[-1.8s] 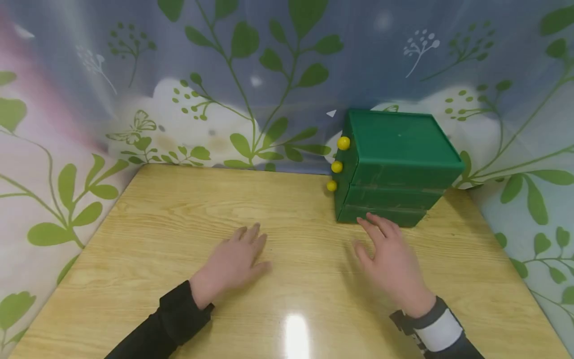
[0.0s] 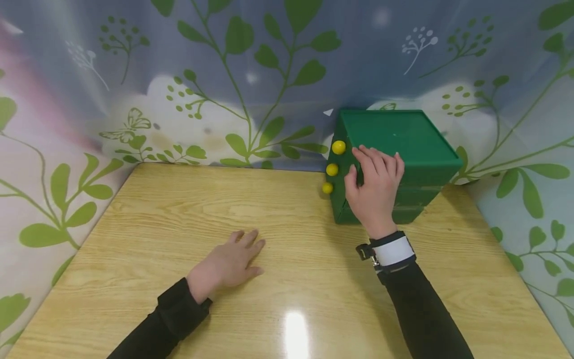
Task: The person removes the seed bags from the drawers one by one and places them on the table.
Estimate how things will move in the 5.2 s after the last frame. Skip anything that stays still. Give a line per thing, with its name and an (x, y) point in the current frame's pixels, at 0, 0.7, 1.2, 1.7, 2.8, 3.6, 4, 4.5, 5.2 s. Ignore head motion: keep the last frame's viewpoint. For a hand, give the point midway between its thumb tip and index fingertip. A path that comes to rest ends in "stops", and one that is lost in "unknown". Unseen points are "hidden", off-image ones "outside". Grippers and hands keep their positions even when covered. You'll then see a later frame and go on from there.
green drawer cabinet: (391, 164) (388, 165) (374, 169) (358, 175) (334, 181) (324, 182) (321, 182) (316, 178) (310, 172)
green drawer with yellow knob: (343, 149) (340, 155) (334, 166) (326, 178) (316, 193) (313, 201) (311, 201) (312, 197) (313, 191)
left hand: (265, 251) (266, 251) (266, 251) (266, 251) (278, 189) (279, 173) (276, 175) stops
right hand: (351, 158) (354, 164) (352, 173) (352, 185) (351, 192) (353, 196) (352, 192) (353, 182) (352, 171)

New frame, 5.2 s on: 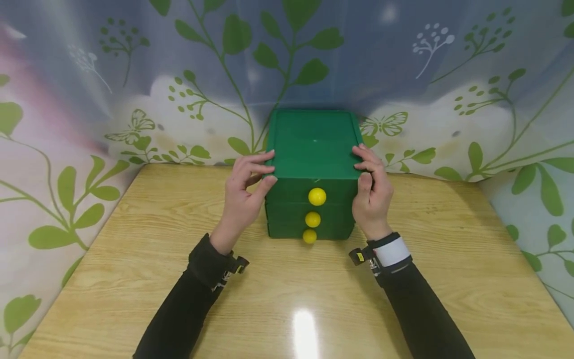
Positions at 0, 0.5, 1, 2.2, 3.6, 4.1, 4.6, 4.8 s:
green drawer cabinet: (313, 173) (311, 169) (313, 165) (314, 162) (315, 155) stops
green drawer with yellow knob: (316, 191) (314, 186) (313, 180) (313, 176) (313, 176) stops
left hand: (274, 175) (274, 170) (274, 165) (273, 158) stops
right hand: (356, 171) (355, 167) (352, 163) (350, 156) (316, 180) (309, 184) (311, 187) (311, 190)

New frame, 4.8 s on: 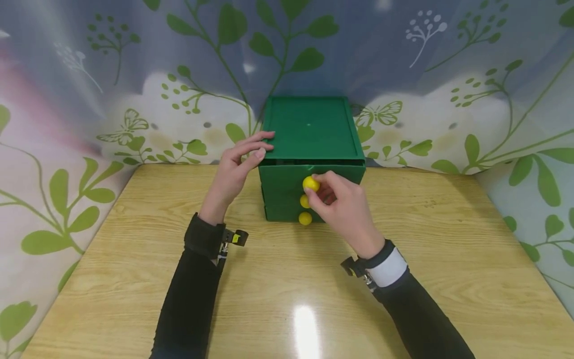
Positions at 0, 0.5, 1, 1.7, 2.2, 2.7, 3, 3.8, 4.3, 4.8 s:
green drawer with yellow knob: (310, 177) (312, 181) (313, 186) (313, 191) (314, 196) (315, 200) (315, 202) (317, 207) (317, 210) (317, 212)
right hand: (309, 187) (310, 196) (311, 205) (312, 217) (312, 228) (314, 238) (314, 243) (317, 256) (317, 264) (318, 264)

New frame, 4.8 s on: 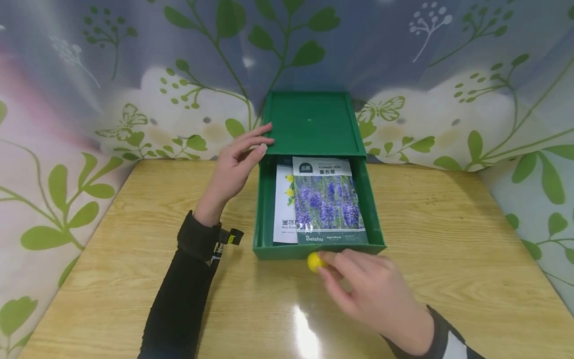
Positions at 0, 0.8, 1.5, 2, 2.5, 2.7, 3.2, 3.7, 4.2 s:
lavender seed bag: (327, 199) (327, 199) (323, 199) (319, 199) (319, 199) (319, 201) (325, 199) (315, 206) (306, 212)
left hand: (269, 148) (285, 185) (297, 204) (293, 206) (298, 201) (298, 198) (295, 193) (287, 189) (277, 197)
right hand: (318, 262) (359, 211) (342, 200) (331, 196) (336, 188) (334, 186) (341, 186) (341, 199) (333, 211)

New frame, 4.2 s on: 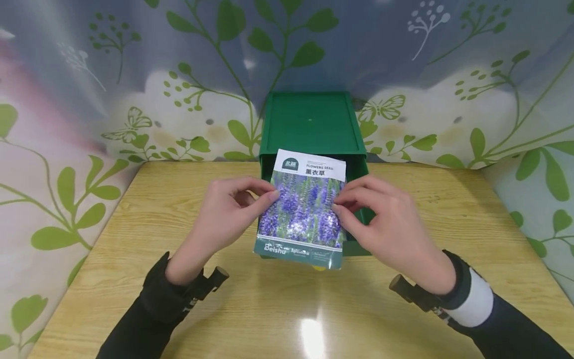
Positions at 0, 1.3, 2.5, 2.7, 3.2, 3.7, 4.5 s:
lavender seed bag: (303, 208) (235, 168) (243, 189) (242, 189) (242, 196) stops
left hand: (278, 195) (217, 166) (233, 185) (232, 186) (233, 190) (237, 192) (242, 195)
right hand: (332, 209) (319, 225) stops

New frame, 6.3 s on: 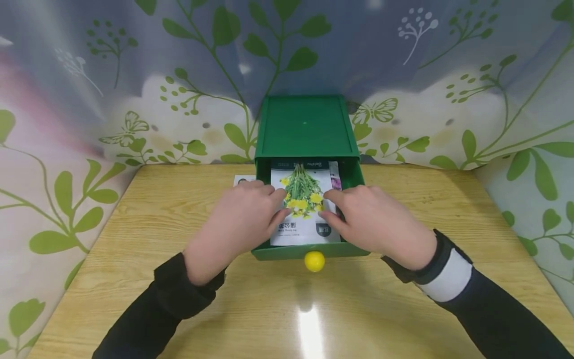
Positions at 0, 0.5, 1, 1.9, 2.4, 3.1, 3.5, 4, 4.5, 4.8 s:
dandelion seed bag: (303, 202) (305, 202) (306, 203) (311, 199) (311, 202) (288, 209) (266, 199) (224, 189) (211, 192) (211, 195)
left hand: (284, 206) (287, 207) (287, 206) (287, 192) (283, 193) (261, 196) (241, 189) (206, 182) (195, 185) (197, 189)
right hand: (324, 210) (324, 210) (323, 205) (331, 190) (334, 196) (321, 213) (311, 217) stops

